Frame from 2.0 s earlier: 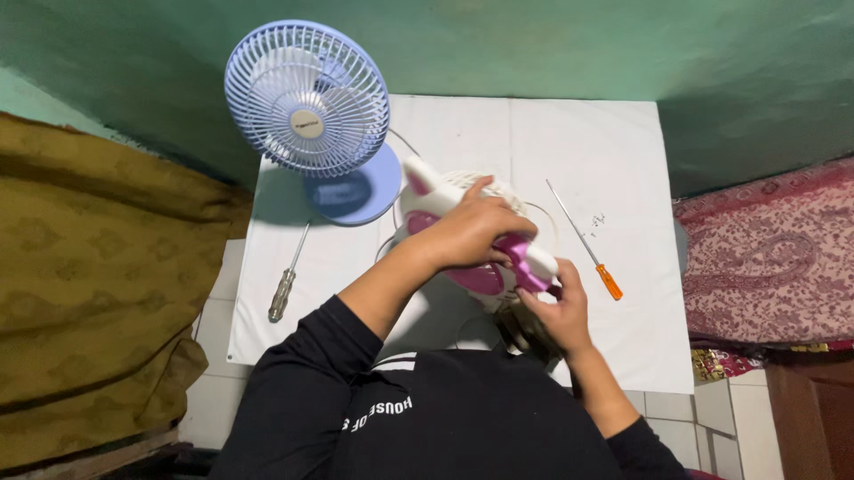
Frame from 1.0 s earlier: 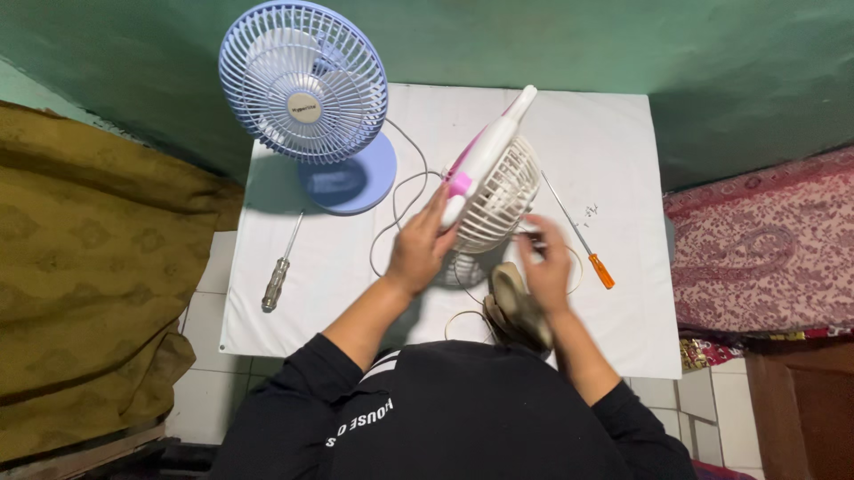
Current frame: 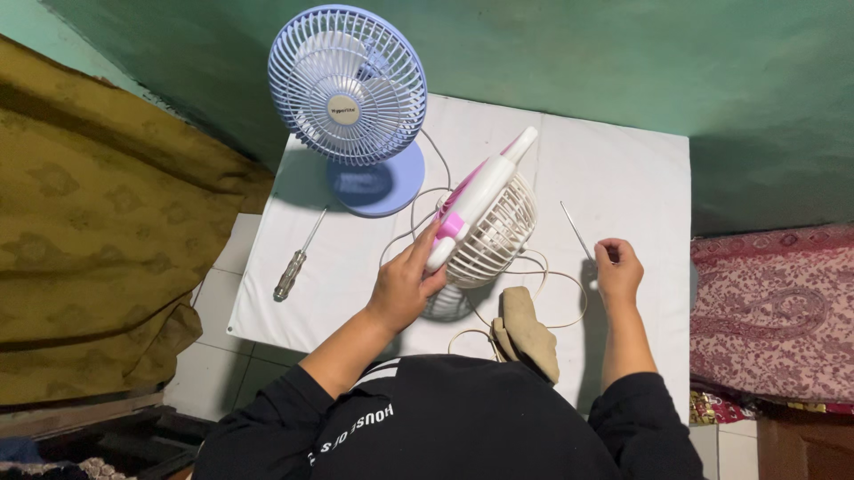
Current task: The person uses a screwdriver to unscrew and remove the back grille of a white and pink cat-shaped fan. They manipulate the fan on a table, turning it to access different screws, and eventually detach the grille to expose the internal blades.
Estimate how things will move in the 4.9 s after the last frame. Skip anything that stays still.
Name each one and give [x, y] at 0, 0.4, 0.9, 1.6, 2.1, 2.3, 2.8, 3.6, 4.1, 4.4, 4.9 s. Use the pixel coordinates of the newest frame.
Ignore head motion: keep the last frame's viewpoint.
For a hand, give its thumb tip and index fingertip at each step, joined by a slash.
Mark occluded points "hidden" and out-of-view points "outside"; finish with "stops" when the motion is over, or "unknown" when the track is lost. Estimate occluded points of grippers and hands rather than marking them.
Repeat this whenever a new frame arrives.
white and pink cat-shaped fan: [486, 220] [468, 241] [464, 222] [458, 219] [453, 220] [453, 220] [456, 213] [455, 218] [450, 216] stops
orange-handled screwdriver: [582, 241] [582, 241] [582, 241] [582, 241] [582, 241] [582, 241] [582, 241] [605, 272] [569, 238] [454, 248] [453, 247]
small metal screw: hidden [527, 242] [485, 220] hidden hidden hidden [400, 205] stops
left hand: [447, 270]/[436, 219] [428, 268]/[419, 220] [416, 241]/[404, 199] [407, 246]/[391, 204] [399, 243]/[384, 205] [399, 243]/[386, 203] [399, 237]/[384, 202] [399, 237]/[385, 200] [389, 233]/[380, 200] [386, 226]/[379, 198] [393, 218]/[378, 191]
right hand: [597, 245]/[600, 243] [535, 248]/[537, 238] [487, 230]/[486, 219] [417, 223]/[416, 212] [402, 223]/[398, 216] [400, 222]/[396, 213] [431, 226]/[418, 206] [610, 304]/[618, 294] [593, 279]/[582, 248] [505, 279]/[483, 251] [504, 273]/[481, 249]

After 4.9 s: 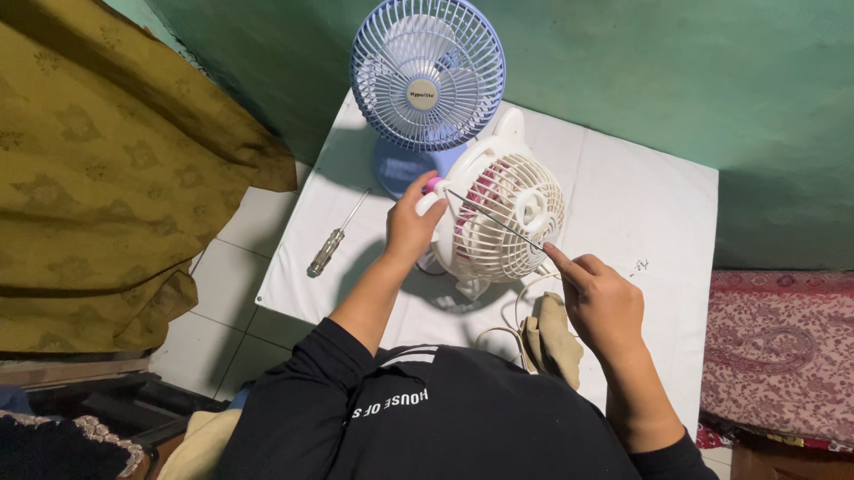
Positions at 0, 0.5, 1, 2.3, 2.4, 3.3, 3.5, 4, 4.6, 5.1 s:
orange-handled screwdriver: [523, 237] [522, 237] [536, 225] [546, 229] [547, 227] [543, 232] [539, 230] [538, 237] [538, 242] [540, 229]
right hand: [563, 271]/[545, 245] [561, 269]/[543, 245] [592, 262]/[567, 228] [589, 260]/[603, 231] [593, 252]/[604, 221] [588, 269]/[602, 236] [585, 271]/[603, 247] [578, 274]/[601, 255] [575, 283]/[574, 252] [583, 268]/[583, 240]

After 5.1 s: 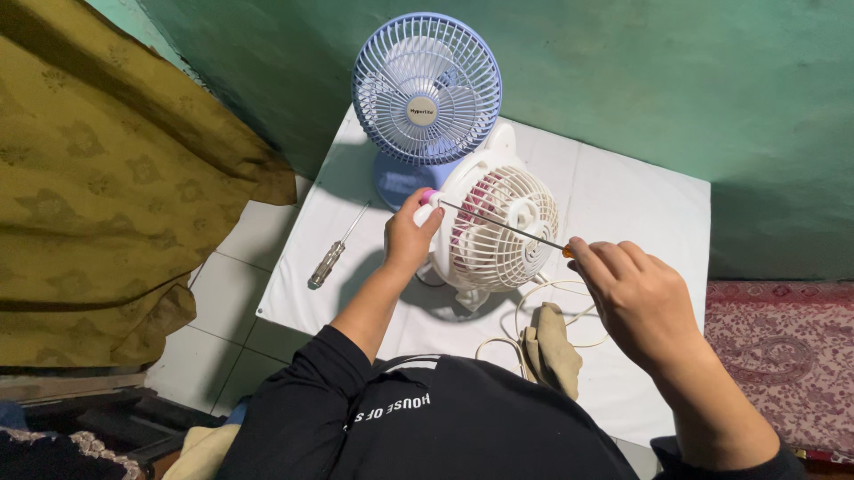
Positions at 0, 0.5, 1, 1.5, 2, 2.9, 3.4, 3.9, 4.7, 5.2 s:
orange-handled screwdriver: [534, 237] [534, 237] [537, 241] [538, 241] [538, 249] [542, 245] [737, 248] [640, 255] [539, 221] [446, 217]
small metal screw: hidden hidden hidden hidden hidden hidden hidden hidden [551, 236] [449, 244]
left hand: [441, 212]/[429, 192] [443, 212]/[431, 191] [444, 212]/[432, 189] [444, 213]/[432, 192] [444, 211]/[433, 195] [446, 212]/[435, 197] [444, 229]/[430, 200] [439, 243]/[423, 205] stops
right hand: [576, 275]/[575, 247] [574, 271]/[580, 251] [580, 276]/[577, 248] [584, 279]/[581, 250] [565, 279]/[573, 262] [580, 280]/[578, 252] [685, 287]/[692, 282] [630, 278]/[637, 276] [560, 248]/[555, 237] [455, 246]/[456, 237]

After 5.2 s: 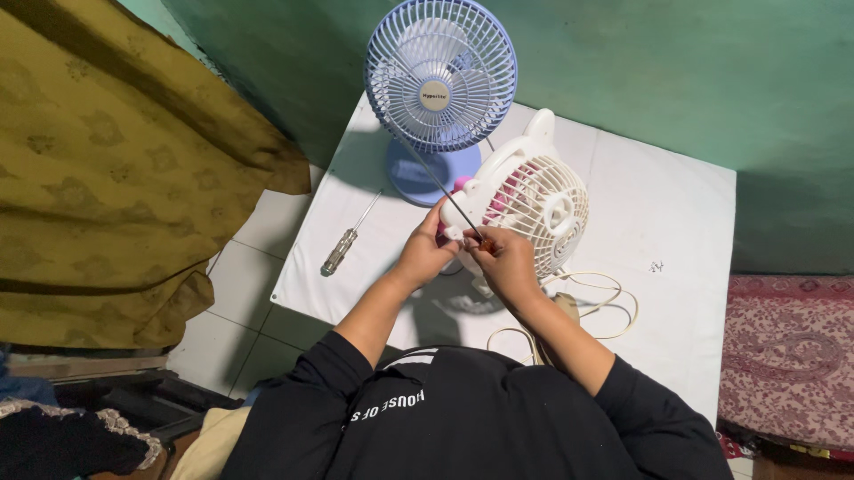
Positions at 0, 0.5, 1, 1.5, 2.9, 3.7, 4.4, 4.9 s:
orange-handled screwdriver: [460, 212] [453, 207] [430, 200] [513, 237] [533, 276] [531, 289] [545, 274] [547, 275]
small metal screw: [463, 240] [461, 240] [450, 235] [445, 230] [447, 234] [444, 233] [452, 236] [454, 235]
right hand: [469, 242]/[470, 232] [460, 239]/[471, 231] [450, 235]/[455, 229] [544, 276]/[537, 248] [592, 321]/[561, 286] [565, 326]/[566, 297] [613, 319]/[590, 280] [619, 324]/[589, 280]

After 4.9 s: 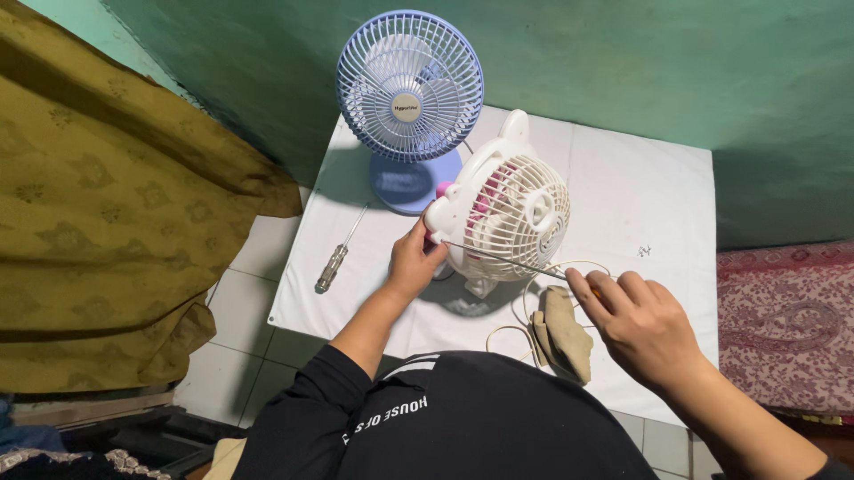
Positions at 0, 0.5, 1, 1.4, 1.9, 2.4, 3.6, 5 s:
white and pink cat-shaped fan: [503, 211] [502, 209] [501, 210] [498, 212] [503, 210] [507, 211] [517, 216] [556, 242]
orange-handled screwdriver: [534, 269] [534, 270] [535, 266] [526, 281] [528, 278] [531, 281] [546, 280] [637, 232]
left hand: [448, 244]/[432, 202] [445, 239]/[435, 216] [444, 239]/[432, 220] [443, 240]/[428, 222] [446, 239]/[432, 220] [449, 239]/[434, 219] [458, 248]/[445, 224] [538, 240]/[544, 204]
right hand: [609, 311]/[575, 271] [600, 309]/[579, 273] [601, 302]/[582, 268] [578, 319]/[574, 301] [582, 319]/[574, 294] [589, 327]/[571, 292] [603, 318]/[590, 290] [637, 256]/[643, 256]

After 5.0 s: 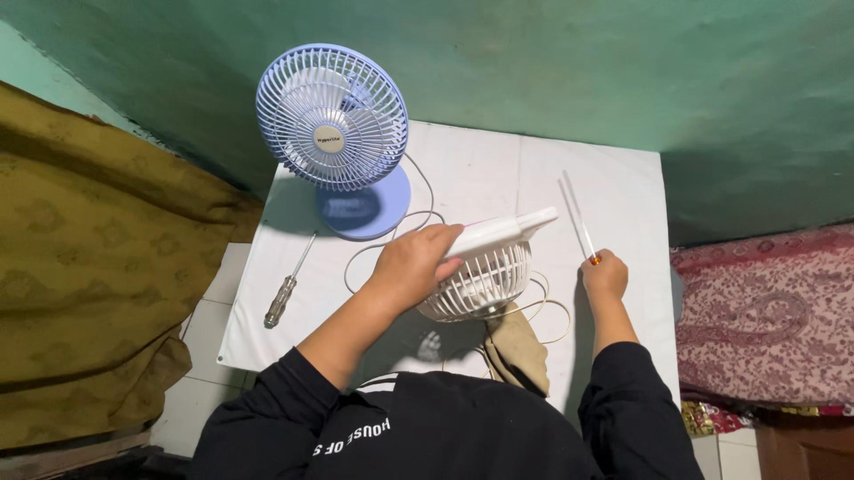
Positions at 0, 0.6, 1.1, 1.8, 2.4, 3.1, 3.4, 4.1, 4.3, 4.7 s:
white and pink cat-shaped fan: [476, 264] [449, 260] [430, 252] [416, 257] [437, 262] [439, 259] [442, 259] stops
orange-handled screwdriver: [586, 237] [601, 220] [484, 183] [386, 181] [399, 190] [381, 203] [383, 198] [387, 196] [383, 200] [391, 192]
small metal screw: hidden hidden [466, 217] [417, 208] [431, 212] hidden hidden hidden hidden hidden
left hand: [459, 263]/[461, 227] [432, 248]/[437, 220] [406, 227]/[403, 202] [398, 224]/[397, 201] [421, 226]/[414, 202] [411, 227]/[410, 211] stops
right hand: [588, 261]/[594, 261] [578, 249]/[579, 248] [473, 220]/[473, 214] [423, 211]/[419, 201] [437, 208]/[451, 190] [428, 208]/[427, 174] [427, 204]/[430, 173] [426, 210]/[454, 154] [424, 212]/[452, 148] [430, 209]/[459, 143]

